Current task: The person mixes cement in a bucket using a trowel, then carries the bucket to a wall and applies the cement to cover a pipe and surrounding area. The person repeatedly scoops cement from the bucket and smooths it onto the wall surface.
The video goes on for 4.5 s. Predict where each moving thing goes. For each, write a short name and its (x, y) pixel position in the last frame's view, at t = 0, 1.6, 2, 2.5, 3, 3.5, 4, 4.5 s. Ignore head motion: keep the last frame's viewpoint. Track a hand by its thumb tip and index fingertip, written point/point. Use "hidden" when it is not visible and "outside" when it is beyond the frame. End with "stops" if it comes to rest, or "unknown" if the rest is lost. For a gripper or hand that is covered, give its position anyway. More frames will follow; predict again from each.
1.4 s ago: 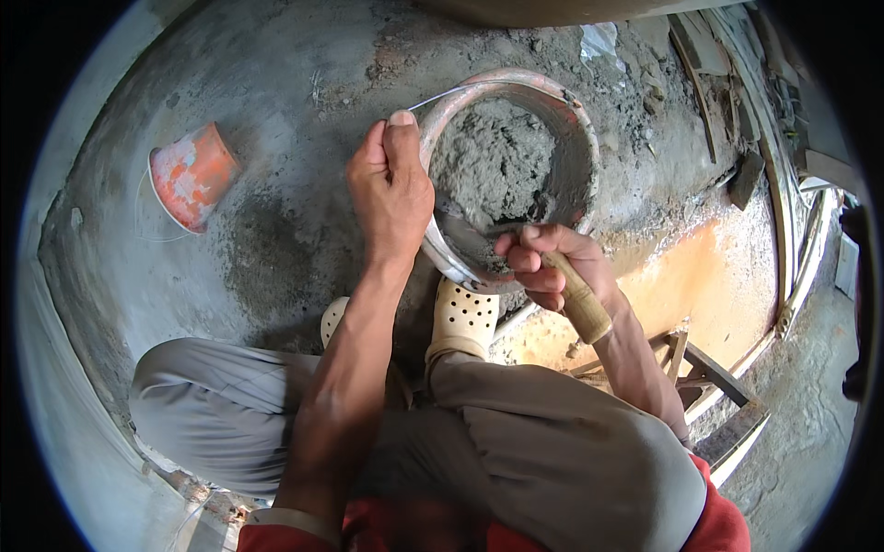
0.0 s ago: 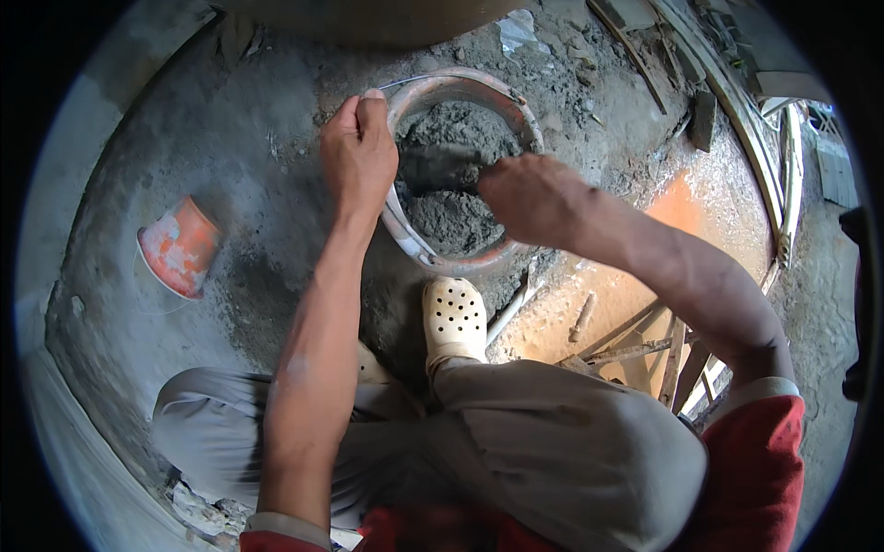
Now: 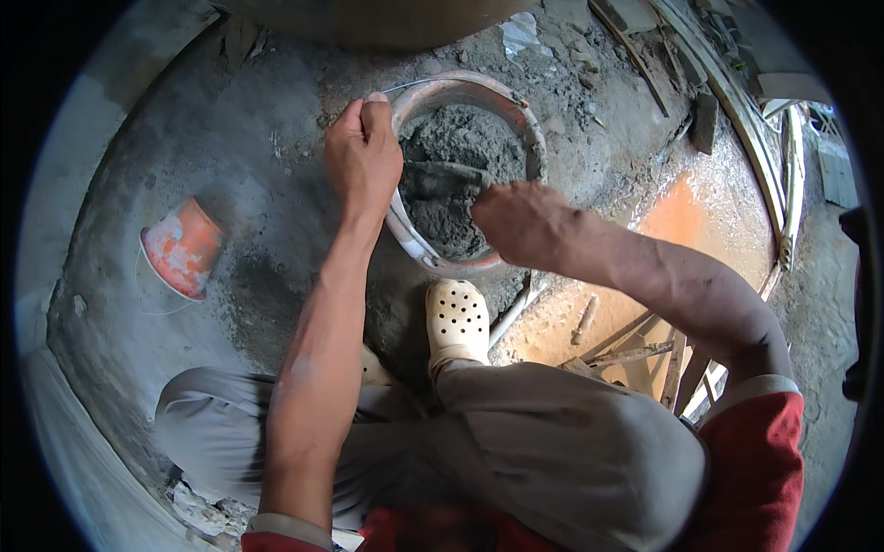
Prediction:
bucket of wet cement: (461, 170) (442, 177) (450, 167) (442, 167) (426, 160) (425, 156) (405, 165) (430, 149)
wooden-handled trowel: (467, 179) (517, 124) (468, 176) (429, 159) (440, 94) (459, 87) (437, 134) (411, 64)
left hand: (374, 96)/(384, 126) (339, 113)/(348, 124) (348, 107)/(363, 122) (343, 104)/(359, 125) (339, 87)/(348, 108) (303, 148)/(320, 165) (339, 221)/(348, 222) (353, 98)/(358, 96)
right hand: (515, 221)/(516, 225) (508, 132)/(515, 109) (423, 168)/(454, 175) (430, 171)/(458, 161) (470, 57)/(492, 66) (545, 72)/(567, 79) (429, 127)/(466, 135) (432, 28)/(460, 37)

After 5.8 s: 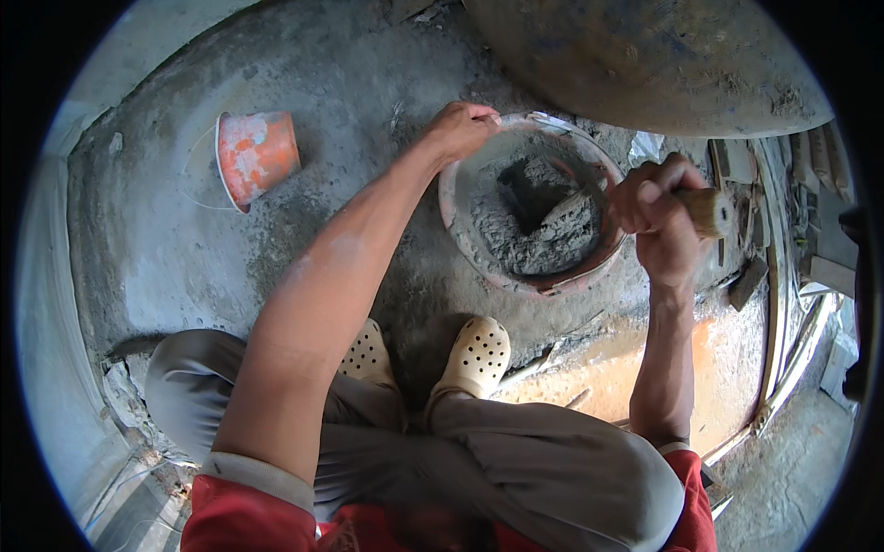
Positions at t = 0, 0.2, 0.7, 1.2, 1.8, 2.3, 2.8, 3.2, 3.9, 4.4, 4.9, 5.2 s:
bucket of wet cement: (533, 204) (532, 205) (532, 202) (532, 203) (531, 202) (529, 204) (532, 202) (531, 204) (528, 222) stops
wooden-handled trowel: (601, 200) (553, 147) (594, 209) (559, 197) (560, 189) (577, 148) (564, 222) (545, 180) (581, 161) (555, 249) (498, 202) (548, 248)
left hand: (500, 123)/(495, 119) (502, 122)/(501, 120) (499, 120)/(492, 119) (497, 120)/(489, 118) (494, 122)/(492, 119) (500, 123)/(501, 123) (498, 120)/(490, 118) (428, 209)/(438, 216) (460, 173)/(462, 177) stops
right hand: (636, 189)/(651, 207) (565, 118)/(580, 135) (613, 214)/(630, 227) (552, 207)/(574, 220) (547, 198)/(568, 211) (605, 133)/(620, 145) (578, 244)/(599, 249) (552, 157)/(566, 171) (625, 147)/(637, 161) (552, 273)/(573, 277) (497, 214)/(518, 213) (567, 265)/(590, 261)

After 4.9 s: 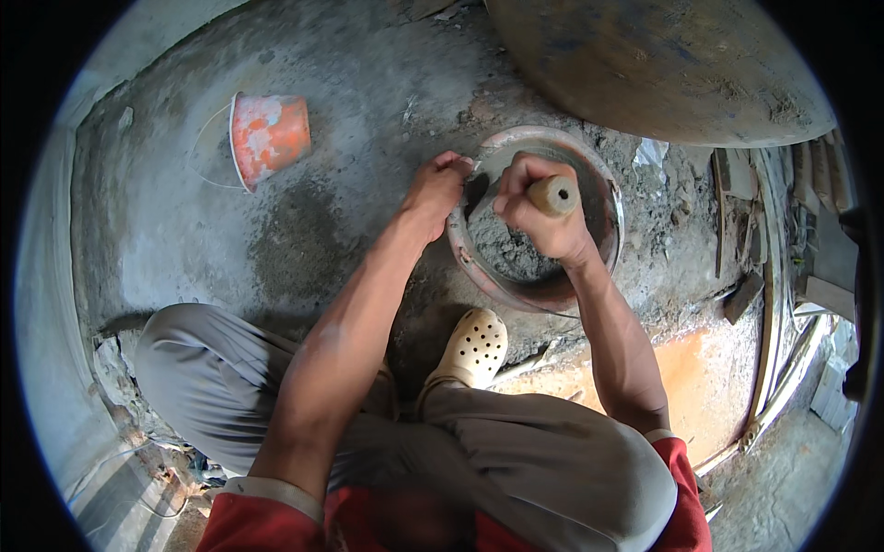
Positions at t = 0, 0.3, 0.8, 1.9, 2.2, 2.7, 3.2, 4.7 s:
wooden-handled trowel: (508, 190) (554, 237) (555, 200) (604, 222) (571, 213) (581, 178) (611, 228) (538, 165)
right hand: (506, 202)/(527, 202) (572, 253)/(594, 251) (546, 197)/(564, 211) (624, 223)/(637, 239) (565, 207)/(577, 226) (587, 168)/(600, 192) (642, 207)/(655, 226) (557, 146)/(570, 164)

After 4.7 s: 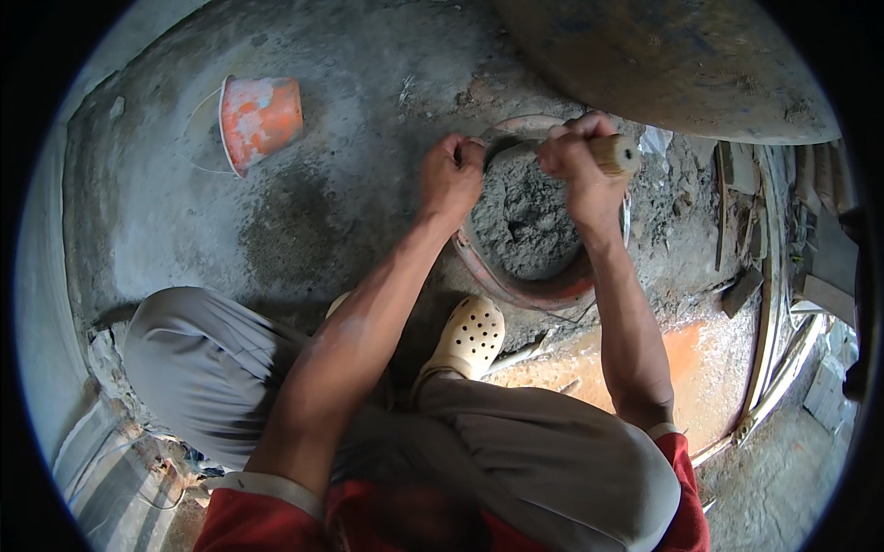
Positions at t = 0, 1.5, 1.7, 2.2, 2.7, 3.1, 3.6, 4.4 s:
wooden-handled trowel: (541, 149) (516, 170) (534, 233) (566, 167) (604, 228) (536, 209) (620, 168) (591, 155)
left hand: (476, 140)/(477, 157) (478, 139)/(481, 154) (479, 141)/(478, 157) (476, 236)/(469, 263) (495, 143)/(492, 143) (497, 139)/(504, 134) (445, 167)/(448, 193) (462, 141)/(471, 163)
right hand: (562, 130)/(575, 149) (528, 187)/(548, 187) (542, 263)/(565, 255) (582, 148)/(600, 170) (638, 219)/(652, 238) (530, 220)/(550, 220) (670, 164)/(679, 186) (625, 157)/(639, 174)

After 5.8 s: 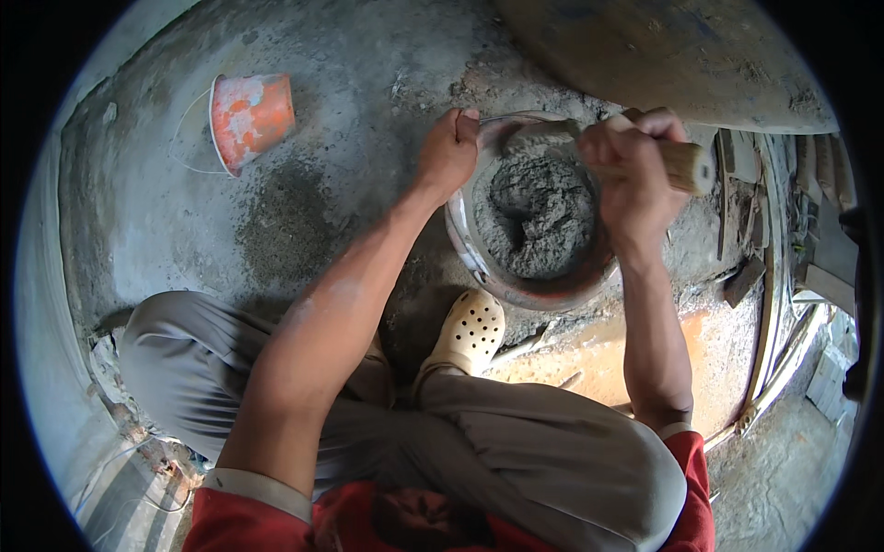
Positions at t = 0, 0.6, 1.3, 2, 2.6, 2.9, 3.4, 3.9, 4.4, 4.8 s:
wooden-handled trowel: (575, 135) (613, 171) (656, 217) (611, 263) (647, 332) (651, 259) (630, 316) (622, 258) (687, 249) (622, 240)
left hand: (475, 114)/(472, 135) (475, 107)/(471, 125) (472, 107)/(468, 120) (468, 106)/(469, 121) (471, 106)/(462, 113) stops
right hand: (631, 136)/(644, 150) (679, 176)/(690, 197) (753, 289)/(729, 269) (623, 319)/(633, 296) (650, 367)/(660, 355) (659, 342)/(671, 320) (647, 349)/(659, 365) (642, 306)/(657, 287) (702, 294)/(711, 294) (650, 302)/(659, 294)

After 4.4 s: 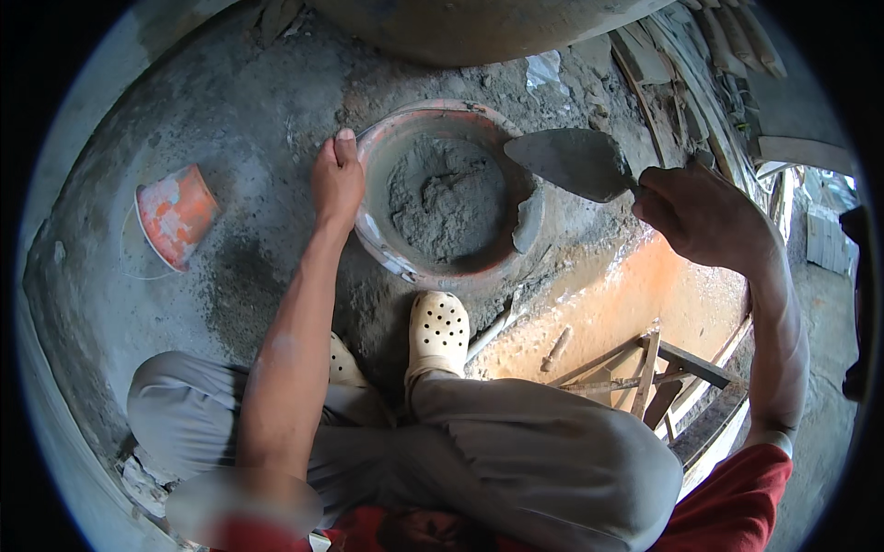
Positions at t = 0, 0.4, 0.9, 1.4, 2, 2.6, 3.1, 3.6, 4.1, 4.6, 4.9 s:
bucket of wet cement: (446, 196) (446, 193) (447, 194) (450, 194) (493, 204) (488, 204) (493, 205) (493, 204) (493, 204) (495, 202) (483, 198)
wooden-handled trowel: (601, 171) (533, 192) (559, 162) (575, 172) (573, 205) (604, 185) (558, 194) (654, 201) (655, 177) (592, 170) (595, 186)
left hand: (349, 130)/(351, 141) (349, 130)/(357, 140) (348, 130)/(360, 147) (356, 130)/(363, 151) (426, 132)/(425, 152) (431, 134)/(427, 153) (442, 138)/(437, 155) (442, 139)/(435, 156) (448, 141)/(441, 162) (438, 136)/(432, 154) (408, 129)/(409, 147)
right hand: (635, 208)/(646, 203) (585, 238)/(594, 227) (581, 248)/(588, 222) (577, 248)/(583, 223) (571, 233)/(585, 221) (565, 232)/(578, 220) (552, 232)/(574, 218) (573, 226)/(583, 221) (576, 217)/(582, 220) (572, 278)/(563, 255) (599, 288)/(571, 249)

